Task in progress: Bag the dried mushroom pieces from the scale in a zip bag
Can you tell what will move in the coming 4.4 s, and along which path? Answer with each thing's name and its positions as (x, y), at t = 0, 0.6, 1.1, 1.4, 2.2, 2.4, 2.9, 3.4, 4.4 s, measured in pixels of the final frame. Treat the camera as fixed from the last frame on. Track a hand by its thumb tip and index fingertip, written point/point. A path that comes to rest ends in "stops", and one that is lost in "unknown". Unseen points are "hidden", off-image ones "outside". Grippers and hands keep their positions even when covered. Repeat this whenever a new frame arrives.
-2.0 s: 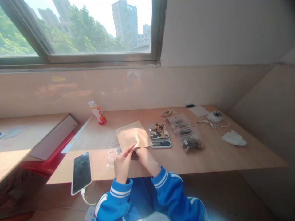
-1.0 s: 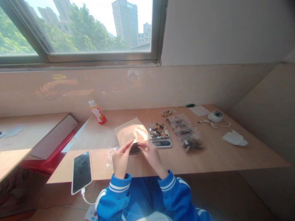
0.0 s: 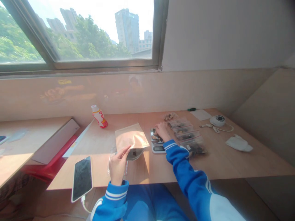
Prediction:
brown paper pouch: (132, 139) (133, 133) (132, 128) stops
clear zip bag: (111, 162) (111, 162) (111, 162) (120, 157) (150, 158) (152, 153) (146, 144) (148, 144) (149, 148)
bunch of dried mushroom pieces: (164, 139) (164, 139) (164, 139) (164, 139) (164, 139) (164, 139) (164, 138) (164, 137) (153, 140)
left hand: (129, 150)/(130, 147) (133, 142)/(133, 139) (132, 139)/(133, 136) (124, 148)/(124, 144) (148, 155)/(148, 154) (145, 152)/(145, 151) (140, 146)/(139, 141) (143, 145)/(143, 145) (143, 147)/(144, 149)
right hand: (157, 127)/(154, 127) (180, 144)/(176, 142) (186, 145)/(182, 144) (185, 146)/(181, 145) (153, 154)/(150, 154) (157, 152)/(157, 154) (163, 138)/(168, 135) (164, 137)/(164, 135) (153, 140)/(150, 139)

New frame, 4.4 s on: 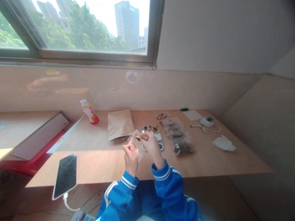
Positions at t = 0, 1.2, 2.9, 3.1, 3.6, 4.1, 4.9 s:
clear zip bag: (137, 146) (132, 148) (120, 146) (121, 147) (124, 146) stops
left hand: (131, 145)/(132, 146) (125, 146)/(126, 150) (113, 148)/(113, 151) (115, 148)/(115, 152) (117, 148)/(118, 151) stops
right hand: (141, 138)/(139, 137) (147, 136)/(145, 136) (134, 144)/(131, 147) (134, 141)/(132, 143) (131, 138)/(129, 134) (151, 131)/(156, 126) (156, 131)/(156, 128)

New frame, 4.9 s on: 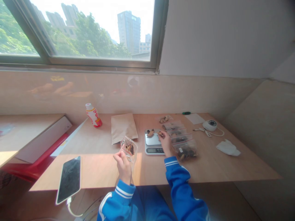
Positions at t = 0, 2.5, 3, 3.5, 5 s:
clear zip bag: (129, 150) (134, 151) (134, 152) (134, 154) (144, 153)
bunch of dried mushroom pieces: (150, 133) (152, 133) (136, 146) hidden hidden
right hand: (159, 134)/(159, 131) (152, 133)/(150, 133) (137, 146)/(134, 144) (134, 148)/(131, 141) (159, 142)/(157, 142)

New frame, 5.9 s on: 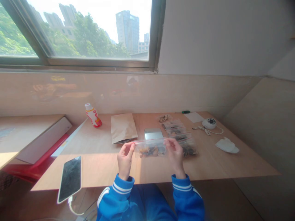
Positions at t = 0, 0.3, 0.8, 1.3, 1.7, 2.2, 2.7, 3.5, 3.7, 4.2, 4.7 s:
clear zip bag: (150, 149) (151, 148) (152, 148) (152, 147) (153, 150) (154, 150) (154, 150) (155, 152) stops
left hand: (135, 145)/(135, 144) (135, 145)/(135, 142) (137, 146)/(136, 145) (139, 146)/(140, 144) (140, 147)/(139, 147) (138, 146)/(138, 146) (141, 149)/(139, 148) (145, 150)/(143, 151) (146, 151)/(143, 153) (150, 152)/(148, 152) (149, 151)/(146, 152)
right hand: (166, 141)/(164, 141) (168, 141)/(166, 139) (169, 141)/(168, 140) (166, 142)/(166, 141) (167, 143)/(165, 143) (167, 144)/(166, 144) (167, 145)/(164, 144) (165, 144)/(163, 146) (165, 145)/(164, 146) (163, 147)/(161, 146) (162, 148)/(160, 148)

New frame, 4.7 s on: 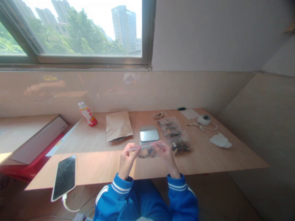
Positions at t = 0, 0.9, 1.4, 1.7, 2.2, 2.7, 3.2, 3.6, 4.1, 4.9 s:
clear zip bag: (147, 150) (147, 153) (147, 152) (146, 152) (146, 153) (145, 152) (144, 152) (153, 152) (184, 151) (182, 150)
left hand: (141, 148)/(139, 149) (138, 148)/(137, 151) (140, 148)/(140, 148) (142, 149)/(143, 150) (142, 148)/(143, 148) (145, 150)/(145, 149) (141, 147)/(142, 149) (140, 146)/(148, 149) (128, 149)/(134, 155) (116, 144)/(110, 135)
right hand: (154, 145)/(152, 145) (154, 145)/(153, 147) (154, 145)/(153, 145) (151, 146)/(150, 147) (150, 148)/(148, 147) (147, 148)/(145, 149) (147, 145)/(143, 148) (166, 140)/(162, 143) (193, 144)/(201, 141) (184, 147)/(181, 143)

